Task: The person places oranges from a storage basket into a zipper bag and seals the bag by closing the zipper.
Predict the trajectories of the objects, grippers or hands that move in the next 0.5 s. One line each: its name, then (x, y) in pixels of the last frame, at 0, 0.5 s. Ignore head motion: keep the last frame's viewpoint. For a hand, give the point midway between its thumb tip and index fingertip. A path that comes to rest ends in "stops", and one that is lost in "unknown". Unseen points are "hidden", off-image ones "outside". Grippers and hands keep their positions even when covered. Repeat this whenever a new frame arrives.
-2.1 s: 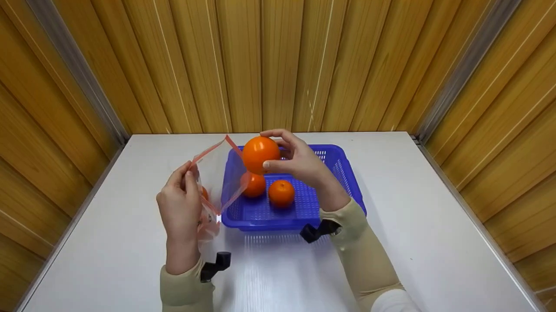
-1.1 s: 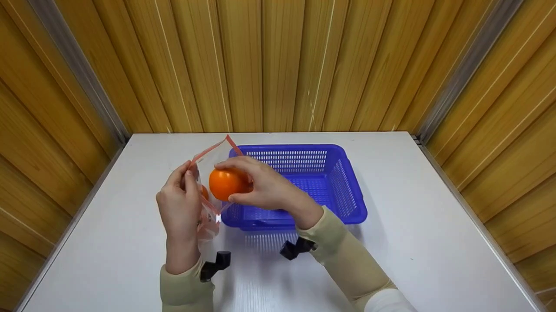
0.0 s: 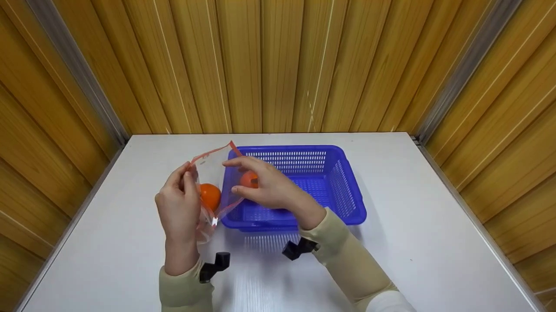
right hand: (232, 181) (246, 170)

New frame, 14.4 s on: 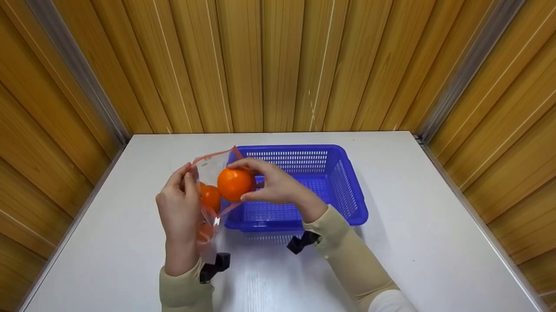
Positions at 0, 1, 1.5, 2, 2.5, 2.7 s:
clear zipper bag with red seal: (215, 193) (216, 194) (211, 193) (197, 196) (202, 190) (202, 190)
orange: (235, 183) (209, 201) (205, 202) (200, 193) stops
left hand: (195, 171) (192, 172) (184, 172) (169, 166) (203, 214) (200, 225)
right hand: (239, 186) (249, 175) (248, 191) (215, 173) (216, 170) (217, 168)

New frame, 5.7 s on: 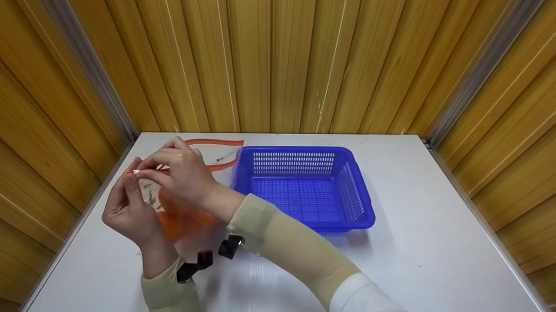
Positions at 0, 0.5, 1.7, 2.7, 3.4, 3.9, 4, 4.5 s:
left hand: (135, 171) (136, 171) (128, 174) (120, 176) (114, 178) (119, 177) (122, 176) (152, 173)
right hand: (143, 175) (148, 176) (178, 167) (215, 156) (237, 150) (236, 150) (227, 159) (204, 169)

